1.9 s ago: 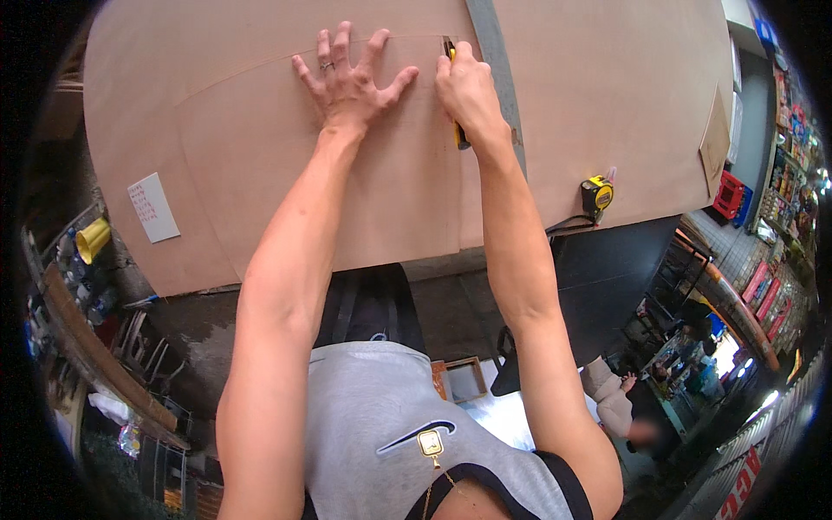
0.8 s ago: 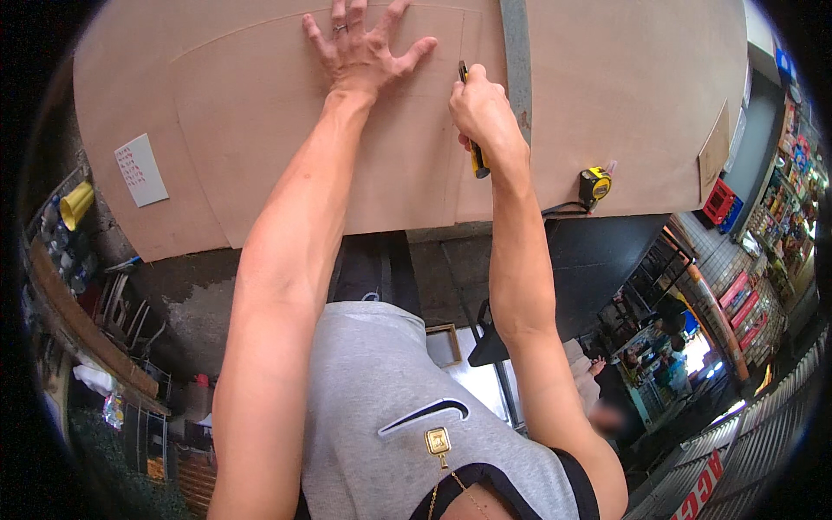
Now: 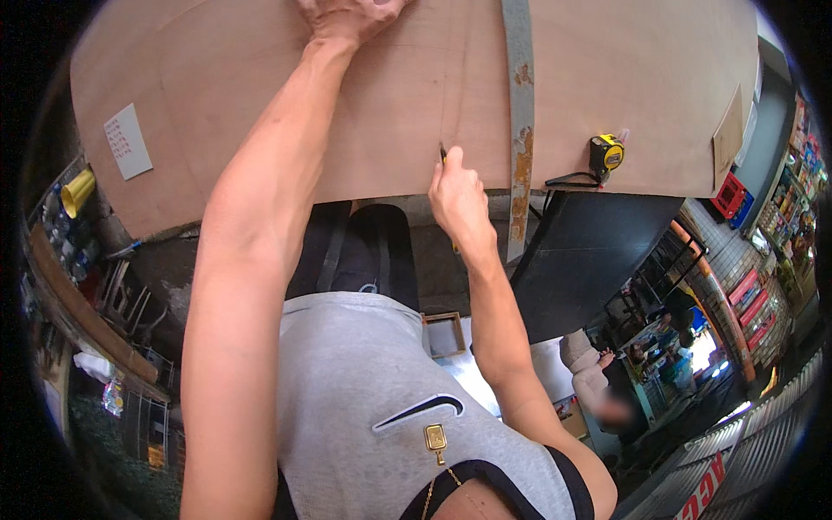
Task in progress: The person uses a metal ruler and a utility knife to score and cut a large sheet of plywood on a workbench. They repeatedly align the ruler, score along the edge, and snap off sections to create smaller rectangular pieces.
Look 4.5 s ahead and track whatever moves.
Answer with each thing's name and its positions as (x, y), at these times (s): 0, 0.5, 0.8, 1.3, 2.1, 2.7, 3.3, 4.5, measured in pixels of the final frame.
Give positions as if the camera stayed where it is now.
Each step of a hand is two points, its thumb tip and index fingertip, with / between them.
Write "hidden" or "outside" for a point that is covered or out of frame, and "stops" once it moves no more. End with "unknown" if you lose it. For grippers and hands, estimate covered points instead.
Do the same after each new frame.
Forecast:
yellow utility knife: (449, 192) (472, 259) (567, 149) (563, 155) stops
rectangular plywood panel: (309, 84) (309, 84) (309, 84) (315, 69) (343, 169) (299, 247) (183, 233) (164, 237)
left hand: outside outside (282, 34)/(232, 12) (219, 123)/(189, 139) (181, 158)/(190, 162) (154, 223)/(171, 214) (110, 200)/(132, 189) (95, 192)/(114, 172)
right hand: (439, 166)/(452, 168) (465, 253)/(476, 248) (551, 148)/(583, 137) (455, 107)/(466, 119) (507, 210)/(475, 212) (445, 299)/(417, 277) (298, 341)/(281, 321) (253, 370)/(244, 348)

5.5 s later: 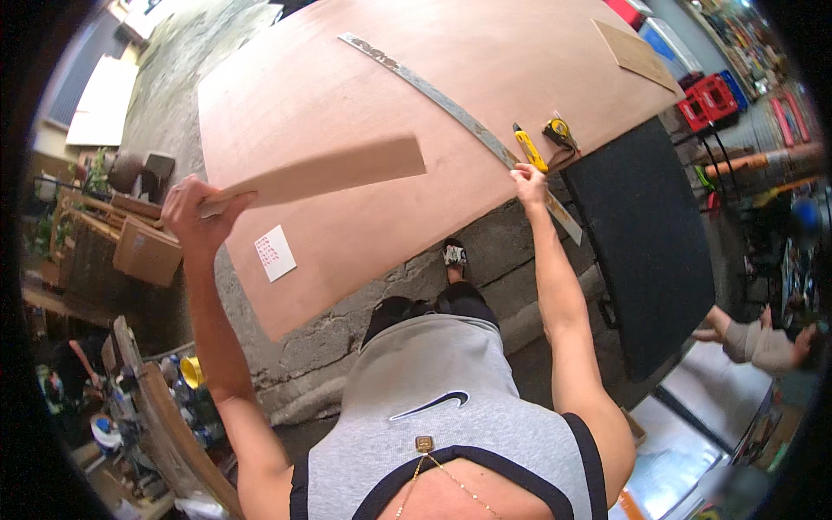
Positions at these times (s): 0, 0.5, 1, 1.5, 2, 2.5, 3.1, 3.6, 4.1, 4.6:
yellow utility knife: (530, 149) (521, 139) (320, 176) (307, 193) (307, 194) (375, 176) (426, 168) (455, 167) (497, 126) (500, 126)
rectangular plywood panel: (318, 173) (340, 197) (327, 186) (316, 196) (317, 197) (328, 190) (343, 189) (346, 193) (351, 193) (336, 225)
narrow plywood strip: hidden (361, 179) (350, 169) (346, 170) (343, 171) (340, 172) (359, 173) (364, 176) (365, 176) (357, 178)
left hand: (250, 191)/(210, 201) (284, 219)/(248, 230) (304, 212)/(254, 225) (313, 216)/(259, 234) (310, 217)/(258, 235) (304, 209)/(251, 228) (300, 213)/(250, 231) (291, 215)/(244, 230) (297, 226)/(247, 235) (245, 231)/(219, 249)
right hand: (509, 171)/(515, 165) (524, 157)/(526, 143) (332, 181)/(326, 178) (320, 194)/(312, 196) (322, 195)/(319, 199) (390, 180)/(378, 180) (447, 173)/(428, 170) (473, 176)/(454, 169) (505, 145)/(497, 126) (406, 180)/(415, 180)

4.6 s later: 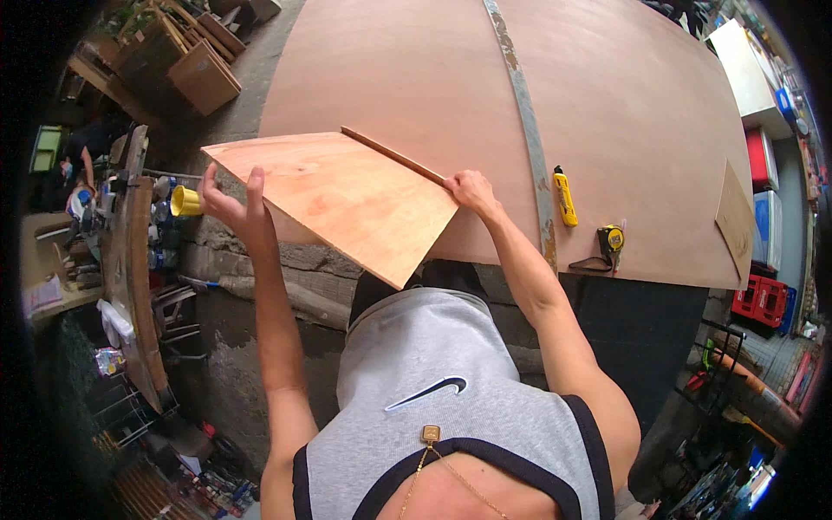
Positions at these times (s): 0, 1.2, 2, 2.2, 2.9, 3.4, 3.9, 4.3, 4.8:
yellow utility knife: (564, 196) (564, 196) (564, 196) (564, 196) (564, 196) (564, 196) (558, 186) (513, 153) (419, 125)
rectangular plywood panel: (346, 192) (348, 168) (355, 157) (363, 151) (330, 146) (283, 126) (294, 120) (300, 125) (313, 149)
narrow plywood strip: (397, 156) (459, 118) (484, 155) (501, 157) (513, 207) (494, 211) (427, 157) stops
left hand: (246, 170)/(222, 165) (240, 164)/(251, 155) (265, 129)/(278, 124) (272, 120)/(286, 115) (261, 99)/(268, 100) (217, 76)/(220, 83) (283, 54)/(279, 52) (293, 70)/(287, 67) (298, 83)/(289, 77)
right hand: (446, 180)/(456, 184) (469, 175)/(463, 191) (465, 214)/(456, 231) (479, 221)/(476, 241) (547, 271)/(551, 293) (524, 255)/(526, 262) (549, 201)/(569, 187) (516, 155)/(517, 147) (419, 132)/(429, 121)

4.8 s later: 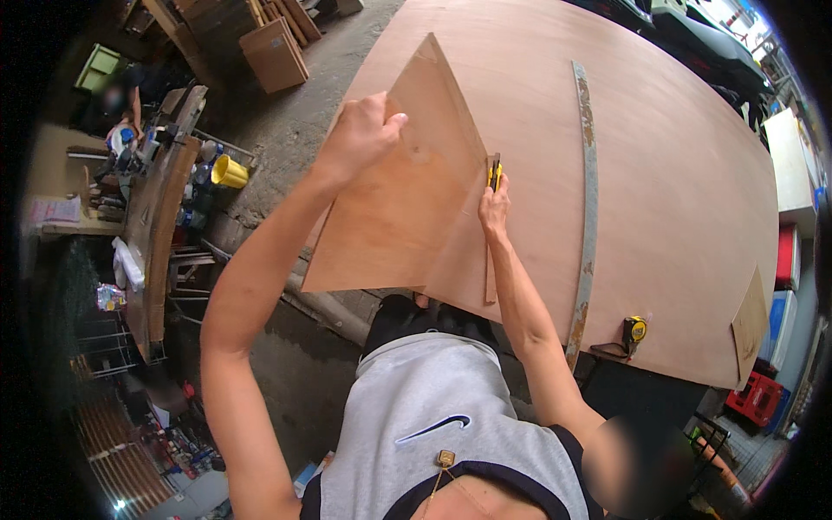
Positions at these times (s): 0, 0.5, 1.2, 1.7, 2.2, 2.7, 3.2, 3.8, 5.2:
yellow utility knife: (494, 179) (488, 164) (490, 166) (488, 171) (489, 173) (486, 171) (488, 172) (553, 191) (547, 207)
rectangular plywood panel: (400, 188) (419, 199) (413, 193) (417, 195) (421, 198) (421, 200) (423, 201) (428, 175) (354, 167)
narrow plywood strip: (491, 240) (491, 240) (491, 240) (491, 240) (491, 240) (491, 240) (491, 240) (491, 240) (556, 220)
left hand: (401, 116)/(391, 105) (438, 124)/(422, 115) (442, 120)/(429, 114) (442, 124)/(425, 119) (444, 122)/(427, 117) (446, 125)/(429, 120) (453, 126)/(443, 119) (454, 127)/(446, 115) (255, 136)/(259, 119)
right hand: (491, 184)/(502, 175) (476, 180)/(491, 160) (481, 188)/(495, 166) (476, 193)/(493, 171) (479, 195)/(494, 174) (474, 193)/(491, 170) (474, 188)/(483, 164) (545, 205)/(560, 191) (538, 214)/(528, 206)

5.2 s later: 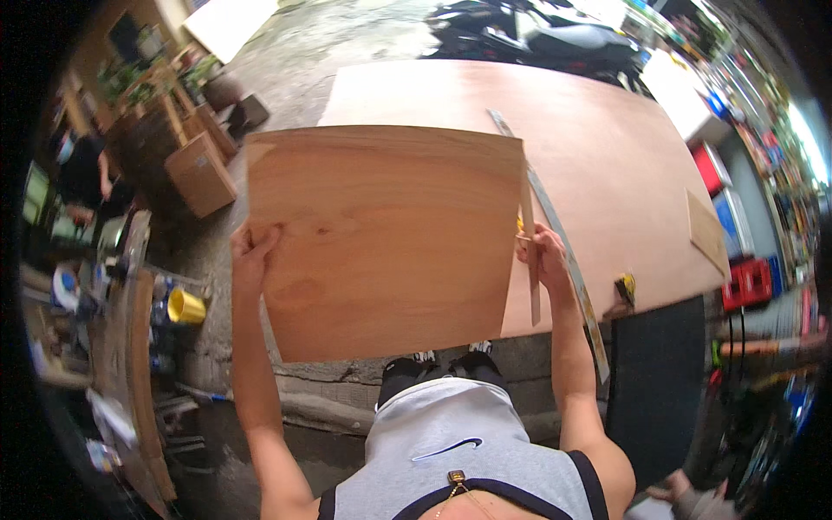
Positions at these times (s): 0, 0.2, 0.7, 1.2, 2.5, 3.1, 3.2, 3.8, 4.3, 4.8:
yellow utility knife: (520, 226) (520, 226) (520, 226) (520, 226) (520, 226) (520, 226) (520, 226) (515, 224) (496, 260) (486, 270)
rectangular plywood panel: (385, 240) (391, 233) (261, 330) (264, 372) (297, 308) (381, 296) (374, 297) (417, 278) (460, 283) (478, 306)
narrow plywood strip: (530, 240) (550, 245) (528, 318) (502, 351) stops
left hand: (276, 229)/(273, 211) (274, 223)/(271, 203) (212, 350)/(208, 341) (185, 422)/(181, 413) (194, 321)/(194, 307) (313, 316)/(300, 305) (311, 285)/(304, 269) (386, 220)/(372, 206) (447, 250)/(437, 234) (476, 263)/(470, 246)
right hand: (535, 231)/(524, 228) (553, 238)/(540, 228) (524, 345)/(525, 346) (441, 322)/(442, 299) (465, 253)/(461, 253) (491, 250)/(494, 256) (488, 254)/(490, 259) (505, 244)/(515, 222) (486, 273)/(493, 260) (477, 285)/(485, 267)

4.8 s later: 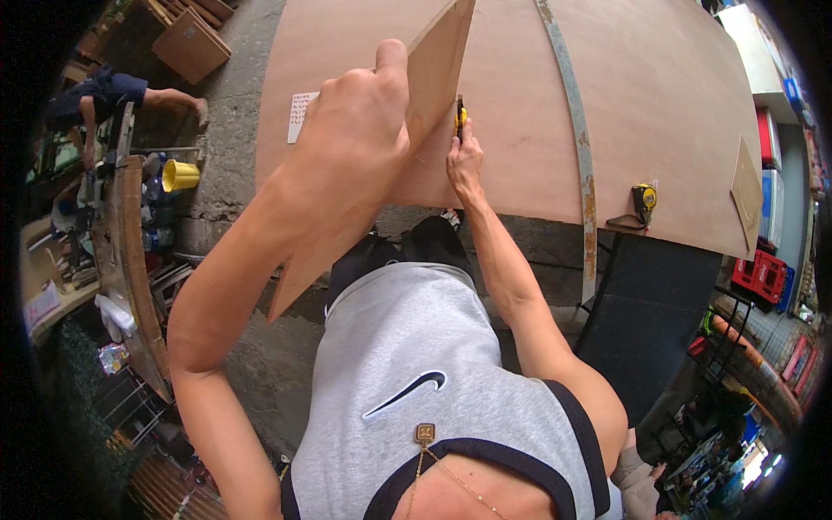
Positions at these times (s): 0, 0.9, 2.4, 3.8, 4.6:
yellow utility knife: (462, 121) (454, 128) (457, 122) (419, 157) (410, 161)
rectangular plywood panel: (390, 162) (389, 171) (366, 175) (348, 152) (345, 160)
left hand: (394, 100)/(383, 75) (400, 103)/(392, 74) (395, 77)/(379, 54) (343, 41)/(319, 12) (337, 43)/(314, 18)
right hand: (455, 139)/(469, 119) (446, 150)/(459, 129) (455, 134)/(466, 112) (421, 177)/(433, 150) (412, 182)/(422, 157)

